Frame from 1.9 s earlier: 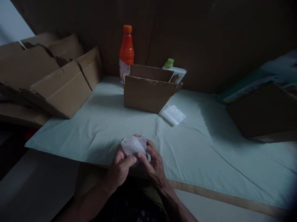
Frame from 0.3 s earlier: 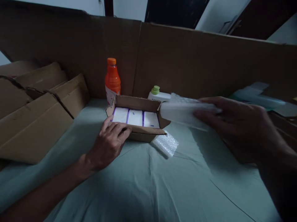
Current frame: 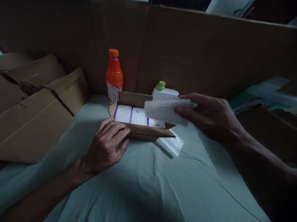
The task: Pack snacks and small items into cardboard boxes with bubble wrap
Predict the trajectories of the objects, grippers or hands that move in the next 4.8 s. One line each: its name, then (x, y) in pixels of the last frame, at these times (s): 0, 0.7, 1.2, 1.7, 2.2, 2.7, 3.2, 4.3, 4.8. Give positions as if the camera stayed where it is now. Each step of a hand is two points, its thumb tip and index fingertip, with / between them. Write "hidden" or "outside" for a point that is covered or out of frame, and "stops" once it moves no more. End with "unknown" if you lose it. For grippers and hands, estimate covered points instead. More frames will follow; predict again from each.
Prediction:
bubble wrap strip: (167, 110) (126, 181) (139, 180) (83, 175) (56, 156) stops
bubble wrap strip: (171, 144) (171, 144) (171, 144) (171, 144) (156, 182) (136, 219) (131, 188) (135, 165) (140, 105)
left hand: (126, 137)/(132, 131) (136, 193)/(131, 177) (119, 193)/(114, 172) (80, 169)/(77, 157) (118, 192)/(109, 163) (143, 217)/(139, 196) (106, 181)/(103, 160) (95, 171)/(93, 151) (118, 100)/(120, 103)
right hand: (174, 106)/(170, 103) (137, 206)/(137, 197) (159, 183)/(164, 191) (165, 174)/(159, 164) (177, 188)/(171, 187) outside/(134, 198) (159, 184)/(161, 169) (181, 171)/(174, 155) (161, 108)/(161, 108)

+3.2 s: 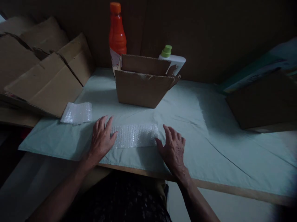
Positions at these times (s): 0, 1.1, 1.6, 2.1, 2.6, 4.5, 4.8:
bubble wrap strip: (135, 136) (136, 109) (144, 70) (144, 77) (145, 75) hidden hidden
cardboard box of white and purple packs: (144, 83) (144, 83) (144, 83) (144, 83) (145, 84) outside (278, 148)
left hand: (115, 130)/(113, 117) (107, 110)/(104, 96) (122, 64)/(125, 68) (121, 77)/(124, 77) (123, 88)/(117, 76) (152, 144)/(154, 138) (153, 150)/(159, 143)
right hand: (157, 135)/(160, 125) (173, 111)/(169, 102) (165, 71)/(165, 71) (164, 77)/(166, 75) (159, 93)/(163, 87) outside (226, 171)/(228, 163)

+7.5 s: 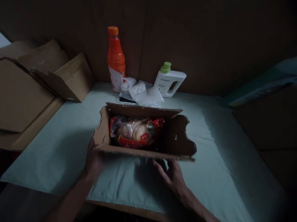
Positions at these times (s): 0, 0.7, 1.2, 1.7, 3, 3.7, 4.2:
bubble wrap strip: hidden (121, 180) (128, 208) (125, 204) (141, 165) (132, 169) (130, 212)
cardboard box with clear snack bag: (142, 133) (144, 118) (144, 118) (144, 118) (144, 123) (145, 114) (145, 114)
left hand: (103, 134)/(107, 134) (122, 198)/(119, 179) (107, 205)/(106, 199) (108, 212)/(105, 198) (118, 141)/(112, 124) (94, 156)/(95, 155) (136, 145)/(143, 135)
right hand: (157, 162)/(157, 156) (131, 201)/(130, 177) (161, 184)/(155, 174) (141, 200)/(141, 192) (168, 145)/(169, 132) (170, 174)/(169, 168) outside

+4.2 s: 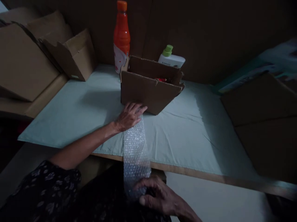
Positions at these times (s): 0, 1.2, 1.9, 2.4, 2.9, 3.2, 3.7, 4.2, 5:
bubble wrap strip: (135, 157) (129, 131) (128, 133) (128, 137) (126, 144) (137, 150) (179, 120) (181, 89) (165, 117)
cardboard box with clear snack bag: (149, 86) (149, 86) (149, 86) (149, 86) (149, 86) (149, 86) (149, 86) (145, 103) (142, 109)
left hand: (139, 116)/(146, 108) (122, 152)/(128, 146) (122, 142)/(124, 134) (117, 143)/(116, 133) (128, 145)/(130, 144) (138, 156)/(138, 151) (138, 109)/(138, 88) (122, 110)/(132, 110) (116, 129)/(108, 115)
right hand: (140, 202)/(132, 192) (138, 150)/(132, 150) (137, 146)/(134, 138) (134, 142)/(131, 138) (133, 147)/(131, 146) (140, 153)/(138, 139) (186, 120)/(187, 121) (197, 78)/(190, 79) (182, 126)/(182, 114)

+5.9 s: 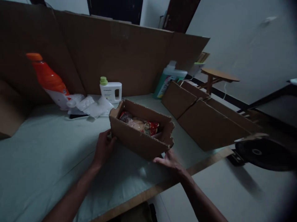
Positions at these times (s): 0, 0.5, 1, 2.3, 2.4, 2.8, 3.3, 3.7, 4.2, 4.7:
cardboard box with clear snack bag: (141, 131) (169, 106) (139, 100) stops
cardboard box with red snack packets: (12, 111) (12, 111) (12, 111) (12, 111) (12, 111) outside outside (17, 167) (70, 140) (64, 144)
long bubble wrap sheet: (100, 109) (100, 109) (100, 109) (100, 109) (100, 109) (100, 109) (100, 109) (100, 109) (100, 109) (126, 109)
left hand: (114, 136)/(111, 129) (137, 146)/(137, 134) (136, 150)/(139, 142) (118, 154)/(119, 156) (86, 144)/(86, 146) outside outside (12, 193)/(10, 179) (49, 167)/(52, 159) (51, 169)/(51, 160)
right hand: (151, 159)/(157, 134) (164, 123)/(182, 113) (160, 129)/(160, 123) (107, 125)/(105, 122) (105, 125)/(103, 122) (106, 125)/(105, 121) (103, 125)/(103, 122) (74, 182)/(71, 152) (112, 120)/(109, 122) (135, 112)/(134, 109)

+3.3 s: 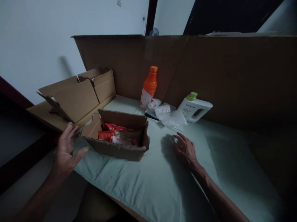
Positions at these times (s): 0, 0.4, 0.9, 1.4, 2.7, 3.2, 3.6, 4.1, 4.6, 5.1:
cardboard box with red snack packets: (117, 136) (124, 138) (147, 138) (141, 138) (145, 138) (159, 129) (163, 141) (165, 125) stops
long bubble wrap sheet: (174, 120) (174, 120) (174, 120) (215, 142) (229, 163) stops
folded bubble wrap piece: hidden hidden hidden hidden (212, 142) (212, 142) (212, 142) (212, 142) (243, 168) outside
left hand: (87, 145)/(71, 125) (111, 149)/(110, 139) (130, 148)/(128, 142) (128, 150)/(127, 142) (125, 150)/(123, 142) (142, 144)/(139, 136) (141, 145)/(139, 146) (144, 146)/(140, 132) (139, 171)/(139, 159) (146, 138)/(141, 124)
right hand: (172, 140)/(171, 136) (143, 176)/(151, 150) (186, 142)/(179, 141) (230, 153)/(225, 147) (224, 157)/(231, 146) (179, 153)/(179, 143) unknown

